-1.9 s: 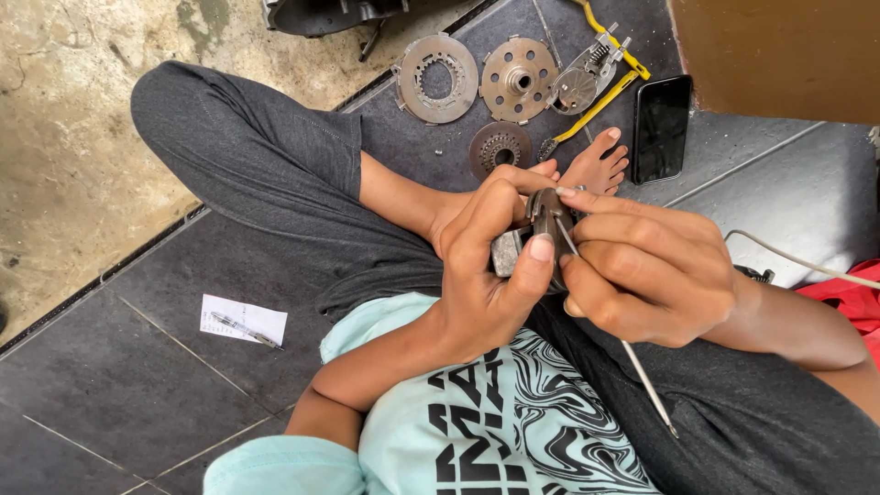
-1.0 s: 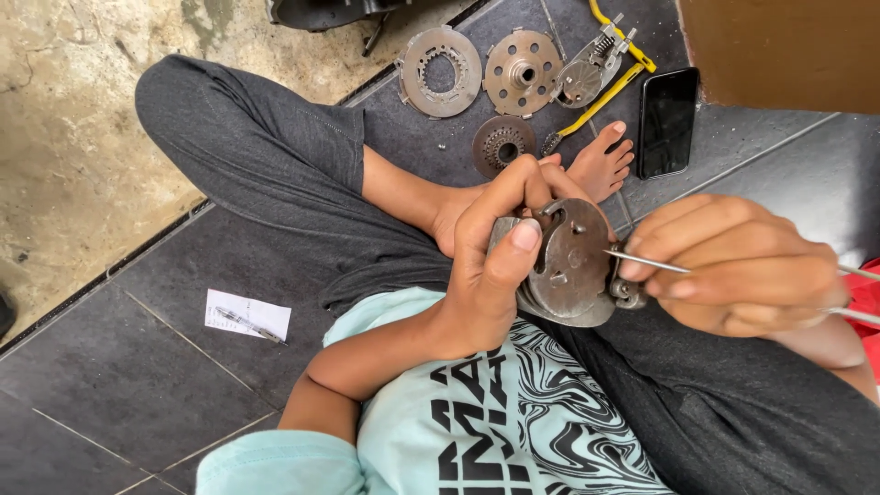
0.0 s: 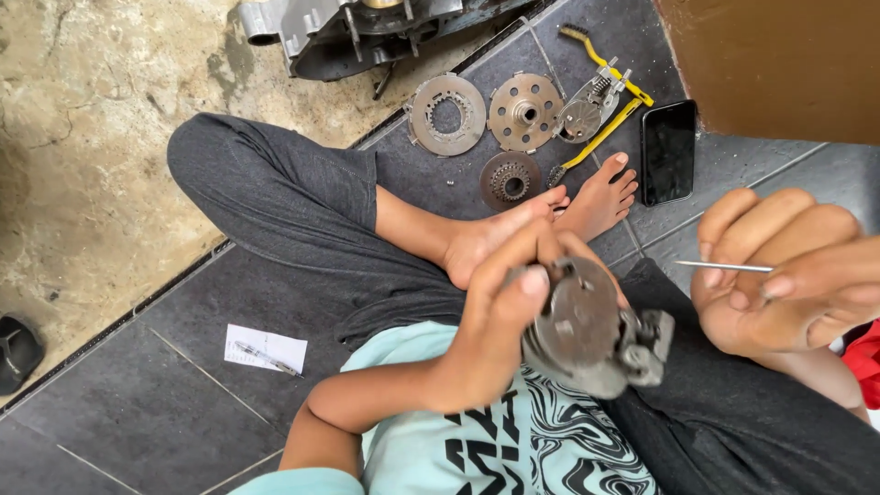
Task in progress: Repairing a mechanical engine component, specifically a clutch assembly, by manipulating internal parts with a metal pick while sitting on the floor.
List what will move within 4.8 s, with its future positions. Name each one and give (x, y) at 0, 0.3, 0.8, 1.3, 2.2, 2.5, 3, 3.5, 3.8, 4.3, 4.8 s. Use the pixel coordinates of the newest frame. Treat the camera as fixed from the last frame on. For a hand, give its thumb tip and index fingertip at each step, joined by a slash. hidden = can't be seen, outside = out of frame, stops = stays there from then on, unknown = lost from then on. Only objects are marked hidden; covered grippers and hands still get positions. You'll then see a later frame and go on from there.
metal clutch assembly with round plate: (588, 327) (567, 309) (569, 301) (573, 293) (573, 260) (616, 225) (597, 238) (574, 259) (574, 251) (578, 234) (565, 247)
thin metal pick: (777, 271) (736, 285) (712, 309) (685, 324) (843, 253) outside (789, 252) (766, 314) (761, 237) (688, 220) (647, 219)
left hand: (542, 272)/(554, 288) (519, 232)/(537, 263) (503, 227)/(542, 250) (518, 230)/(543, 251) (554, 256)/(540, 215) (594, 213)/(588, 168) (524, 173)/(588, 183) (501, 190)/(572, 214) (467, 223)/(572, 210) (499, 216)/(548, 110) (504, 296)/(517, 152)
right hand: (803, 340)/(779, 290) (713, 306)/(654, 272) (650, 312)/(630, 271) (615, 320)/(615, 280) (822, 282)/(771, 233) outside/(821, 164) (792, 274)/(704, 226) (720, 327)/(686, 272) (700, 283)/(694, 192) (551, 279)/(635, 177) (533, 286)/(601, 172)

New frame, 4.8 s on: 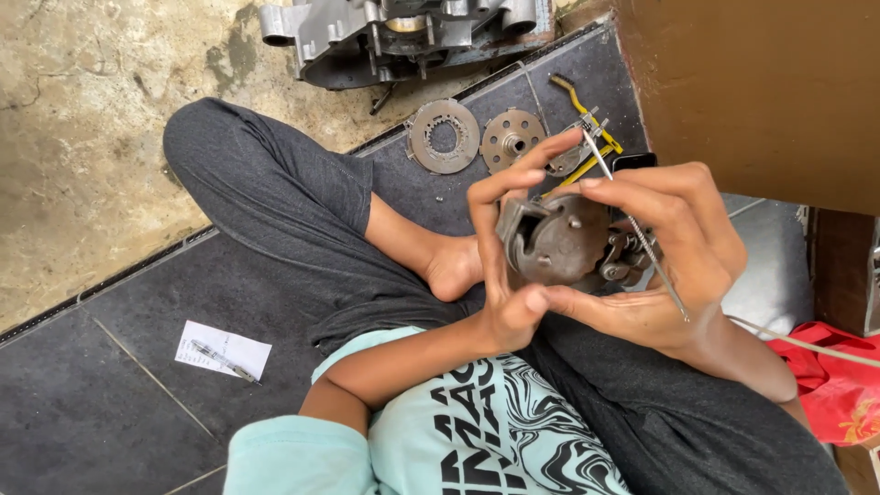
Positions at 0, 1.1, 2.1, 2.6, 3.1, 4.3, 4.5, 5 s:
metal clutch assembly with round plate: (569, 243) (531, 265) (518, 268) (511, 251) (546, 226) (546, 269) stops
thin metal pick: (635, 227) (620, 268) (595, 219) (715, 167) (631, 168) (616, 213) (618, 210) (622, 202)
left hand: (523, 275)/(535, 162) (450, 195)/(563, 227) (471, 210)/(555, 128) (471, 179)/(535, 172) (460, 180)/(543, 175) (437, 276)/(535, 227) (426, 252)/(525, 222) (450, 269)/(530, 227)
right hand: (532, 282)/(603, 184) (575, 349)/(608, 226) (540, 327)/(565, 224) (585, 301)/(661, 188) (560, 273)/(602, 165) (509, 295)/(571, 219) (530, 307)/(620, 202) (523, 304)/(586, 209)

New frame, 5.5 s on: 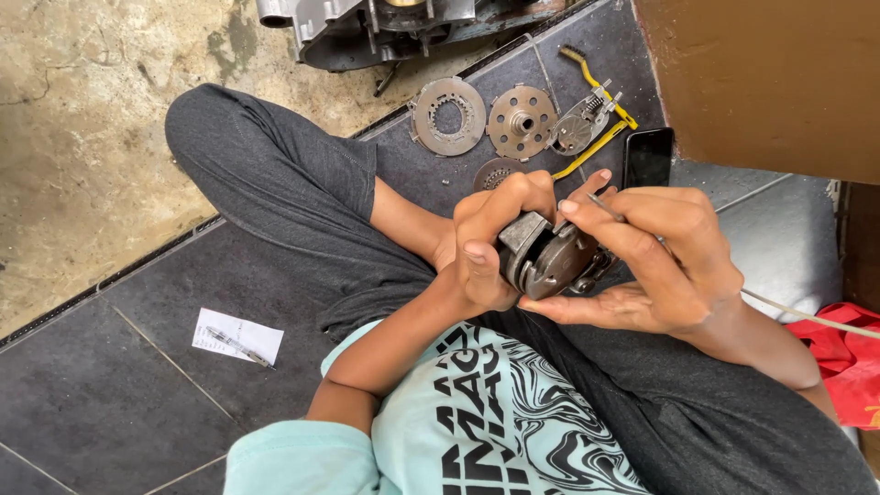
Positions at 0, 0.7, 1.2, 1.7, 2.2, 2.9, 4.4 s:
metal clutch assembly with round plate: (553, 257) (550, 258) (562, 238) (564, 250) stops
thin metal pick: (639, 227) (635, 230) (636, 161) (744, 237) (674, 247) (644, 249) (657, 253)
left hand: (468, 245)/(541, 232) (471, 237)/(549, 222) (478, 166)/(562, 205) (479, 159)/(565, 220) (483, 162)/(569, 216) (487, 159)/(568, 212) (474, 167)/(566, 218)
right hand: (533, 288)/(578, 209) (532, 284)/(573, 216) (555, 292)/(607, 155) (698, 237)/(744, 181) (636, 224)/(671, 215) (597, 221)/(631, 215) (609, 224)/(643, 223)

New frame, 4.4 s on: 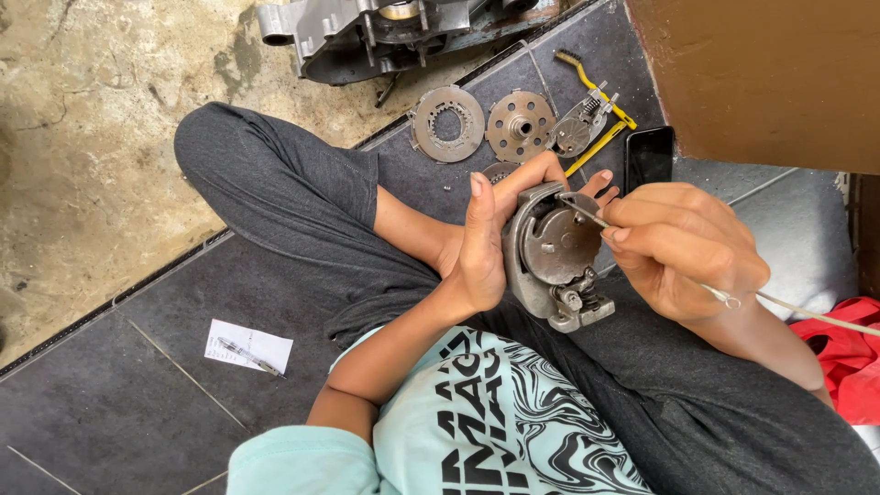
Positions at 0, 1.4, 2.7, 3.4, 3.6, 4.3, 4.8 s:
metal clutch assembly with round plate: (557, 253) (543, 263) (536, 250) (538, 256) (541, 261) (551, 267) (553, 276)
thin metal pick: (646, 250) (669, 262) (675, 274) (644, 285) (634, 284) (663, 248) (672, 262)
left hand: (463, 172)/(558, 218) (457, 206)/(559, 232) (477, 252)/(539, 217) (477, 243)/(551, 216) (488, 231)/(573, 208) (501, 211)/(599, 194) (511, 201)/(601, 222)
right hand: (599, 223)/(630, 220) (626, 232)/(643, 233) (624, 258)/(647, 251) (581, 260)/(609, 257) (571, 262)/(594, 253) (630, 226)/(651, 219) (634, 243)/(658, 233)

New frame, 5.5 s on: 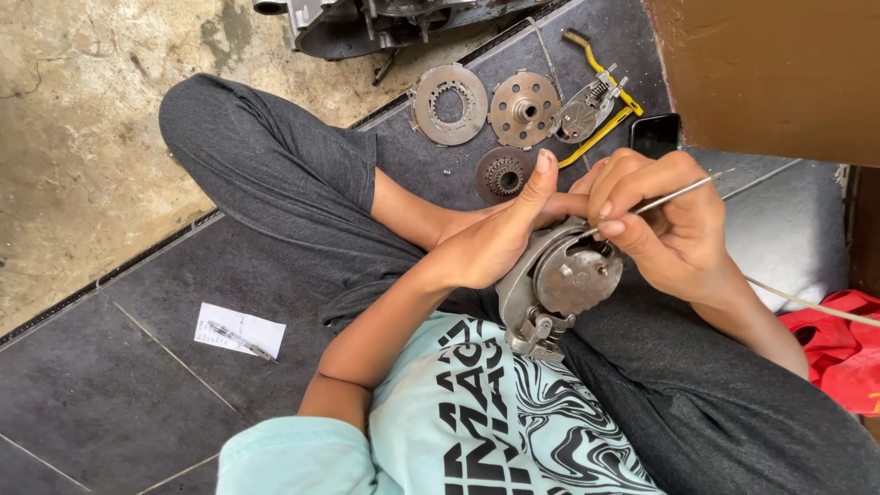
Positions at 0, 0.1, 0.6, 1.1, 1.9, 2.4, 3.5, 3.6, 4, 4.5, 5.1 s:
metal clutch assembly with round plate: (558, 283) (557, 281) (562, 275) (567, 254) (565, 245) (567, 249) (578, 247) (580, 246) (580, 250) (583, 262) (583, 261)
thin metal pick: (652, 205) (654, 201) (704, 217) (692, 282) (691, 285) (685, 264) (700, 271) (689, 260) (677, 244) (714, 248) (686, 255)
left hand: (538, 158)/(609, 211) (535, 157)/(606, 209) (547, 160)/(614, 211) (552, 232)/(596, 170) (533, 229)/(590, 167) (530, 221)/(578, 184) (514, 177)/(590, 205) (513, 171)/(591, 203) (508, 165)/(589, 212) (512, 176)/(594, 227) (513, 174)/(595, 231)
right hand: (605, 215)/(617, 202) (605, 218)/(617, 206) (673, 217)/(698, 208) (629, 267)/(662, 267) (623, 257)/(644, 258) (630, 245)/(648, 245) (649, 247)/(669, 251) (634, 231)/(657, 238) (627, 213)/(650, 218) (670, 228)/(686, 231) (638, 230)/(655, 235)

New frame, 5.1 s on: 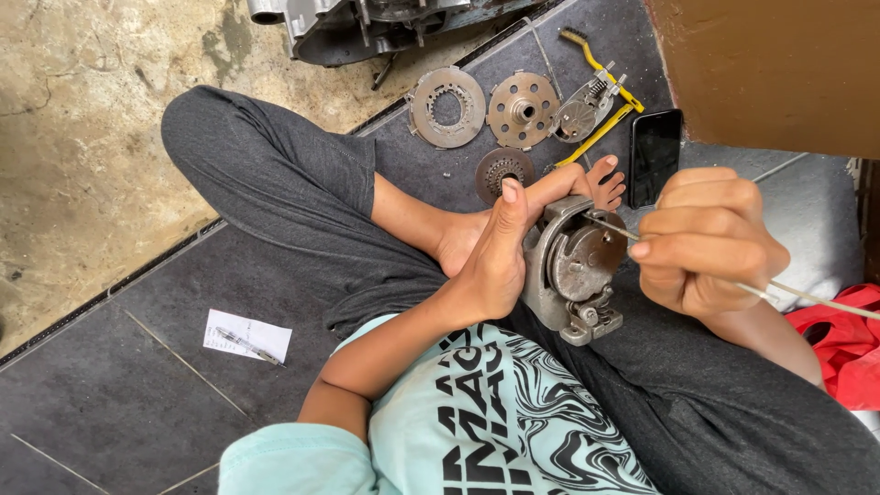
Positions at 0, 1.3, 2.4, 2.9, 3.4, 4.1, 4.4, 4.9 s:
metal clutch assembly with round plate: (576, 265) (567, 254) (559, 214) (564, 221) (563, 223) (562, 235) (553, 247) (549, 248)
thin metal pick: (681, 258) (652, 277) (687, 210) (654, 209) (643, 214) (651, 213) (638, 237) (644, 249)
left hand: (502, 180)/(589, 235) (494, 185)/(569, 220) (504, 151)/(540, 173) (516, 163)/(548, 182) (518, 163)/(551, 181) (519, 163)/(554, 193) (511, 170)/(556, 211) (509, 190)/(552, 214)
right hand: (631, 234)/(649, 238) (599, 247)/(623, 253) (668, 194)/(698, 188) (620, 185)/(646, 180) (608, 195)/(631, 188) (614, 189)/(636, 185) (598, 214)/(622, 209) (613, 240)/(631, 228)

